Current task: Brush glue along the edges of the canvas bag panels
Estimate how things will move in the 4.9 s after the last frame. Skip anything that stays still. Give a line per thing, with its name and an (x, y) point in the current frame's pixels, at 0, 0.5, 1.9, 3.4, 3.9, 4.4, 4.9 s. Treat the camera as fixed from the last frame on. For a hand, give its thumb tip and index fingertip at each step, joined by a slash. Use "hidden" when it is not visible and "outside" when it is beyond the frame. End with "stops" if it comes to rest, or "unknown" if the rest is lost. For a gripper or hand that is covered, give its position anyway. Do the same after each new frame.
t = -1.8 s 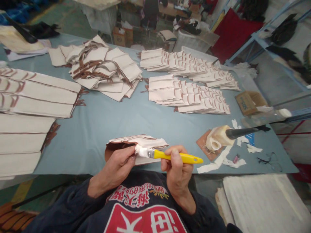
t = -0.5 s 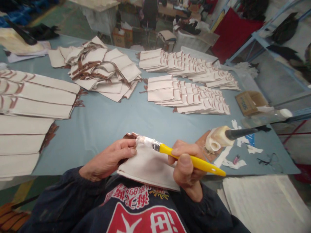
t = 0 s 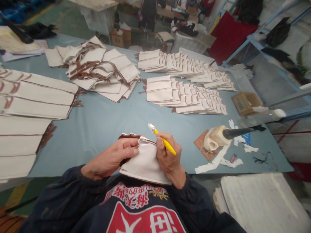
yellow-handled glue brush: (162, 139) (172, 132) (164, 170) (175, 152) (175, 153) (165, 154) (190, 169)
cream canvas bag with brown trim: (145, 160) (151, 154) (137, 159) (149, 161) (149, 162) (145, 165) (140, 153)
left hand: (145, 151)/(153, 147) (137, 166)/(140, 172) (133, 164)/(138, 168) (144, 152)/(145, 156) (142, 153)/(147, 152) (139, 157)/(145, 156) (130, 167)/(134, 175)
right hand: (161, 138)/(156, 137) (173, 129)/(169, 130) (172, 162)/(162, 169) (181, 146)/(173, 150) (176, 152)/(170, 155) (170, 154)/(163, 156) (199, 166)/(188, 170)

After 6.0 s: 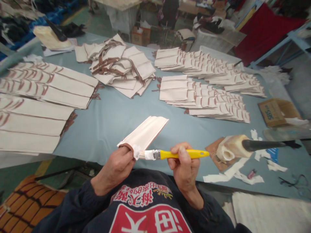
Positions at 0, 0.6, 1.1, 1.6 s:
yellow-handled glue brush: (173, 154) (177, 147) (169, 148) hidden
cream canvas bag with brown trim: (143, 136) (141, 136) (148, 156) (133, 141)
left hand: (132, 154)/(137, 159) (137, 146)/(138, 153) (141, 152)/(143, 153) (119, 135)/(122, 136)
right hand: (179, 145)/(171, 152) (184, 141)/(175, 148) (177, 143)/(168, 148) unknown

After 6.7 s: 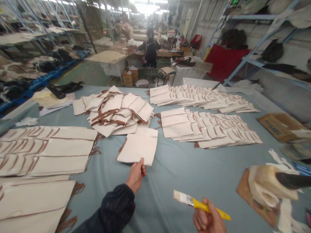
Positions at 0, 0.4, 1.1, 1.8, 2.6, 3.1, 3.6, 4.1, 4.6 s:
yellow-handled glue brush: (200, 205) (232, 219) outside (238, 212) (248, 230) (250, 231) (237, 229) outside outside
cream canvas bag with brown trim: (139, 147) (161, 190) (162, 197) (185, 211) (192, 214) (180, 205) (183, 204) (188, 202) outside
left hand: (142, 156)/(144, 158) (163, 218)/(168, 231) (151, 165)/(149, 162) (188, 210)/(184, 201) (187, 199)/(182, 196) (167, 192)/(170, 186) unknown
right hand: (209, 198)/(200, 202) (241, 214)/(235, 219) outside (249, 206)/(239, 209) (261, 224)/(249, 226) (265, 229)/(251, 228) (252, 225)/(240, 225) outside outside

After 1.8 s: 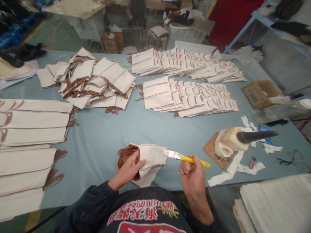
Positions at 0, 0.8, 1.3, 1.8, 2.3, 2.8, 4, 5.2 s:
yellow-handled glue brush: (186, 159) (190, 169) (191, 170) (182, 169) (193, 175) (202, 189) (185, 210) (203, 230)
cream canvas bag with brown trim: (146, 162) (154, 164) (148, 160) (149, 159) (149, 156) (157, 175) (159, 225) (152, 192)
left hand: (148, 161)/(148, 156) (150, 155)/(149, 154) (136, 152)/(143, 148) unknown
right hand: (194, 153)/(189, 157) (199, 164)/(193, 167) (201, 167)/(194, 168) (191, 165)/(186, 167) (205, 171)/(197, 172) (216, 184)/(202, 185) (179, 201)/(171, 205) outside/(191, 228)

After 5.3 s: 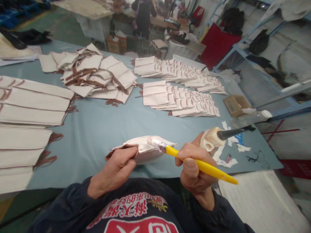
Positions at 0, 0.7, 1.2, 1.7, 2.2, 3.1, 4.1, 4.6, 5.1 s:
yellow-handled glue brush: (187, 158) (165, 184) (173, 173) (162, 180) (158, 180) (148, 140) (174, 138) (181, 159) (170, 153)
cream canvas bag with brown trim: (144, 149) (144, 148) (135, 144) (135, 142) (136, 143) (132, 153) (148, 159) (145, 163) (144, 169)
left hand: (132, 157)/(133, 167) (130, 162)/(132, 173) (127, 158)/(132, 168) (128, 158)/(134, 165) (128, 158)/(135, 164) (136, 151)/(135, 154) (133, 150)/(135, 157) (132, 155)/(132, 164) (131, 161)/(132, 171)
right hand: (186, 158)/(177, 160) (166, 184)/(157, 185) (169, 174)/(162, 178) (164, 174)/(157, 175) (157, 177)/(150, 182) (151, 140)/(147, 140) (170, 138)/(164, 140) (171, 153)/(165, 157) (164, 153)/(159, 154)

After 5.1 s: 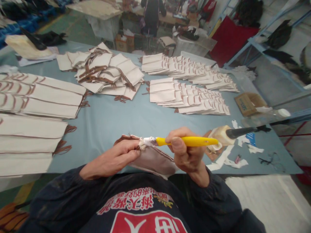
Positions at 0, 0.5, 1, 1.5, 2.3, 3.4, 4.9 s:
yellow-handled glue brush: (177, 141) (186, 169) (183, 176) (185, 167) (174, 166) (167, 129) (179, 144)
cream canvas bag with brown trim: (151, 157) (143, 139) (152, 145) (149, 141) (148, 136) (146, 144) (158, 142)
left hand: (139, 150)/(140, 159) (140, 155)/(137, 167) (141, 157)/(142, 168) (140, 155)/(139, 167) (140, 152)/(144, 158) (142, 137)/(142, 144) (149, 136)/(152, 136)
right hand: (171, 140)/(166, 142) (177, 173)/(169, 174) (175, 187)/(168, 184) (179, 167)/(171, 174) (172, 162)/(166, 166) (166, 130)/(162, 128) (177, 151)/(173, 145)

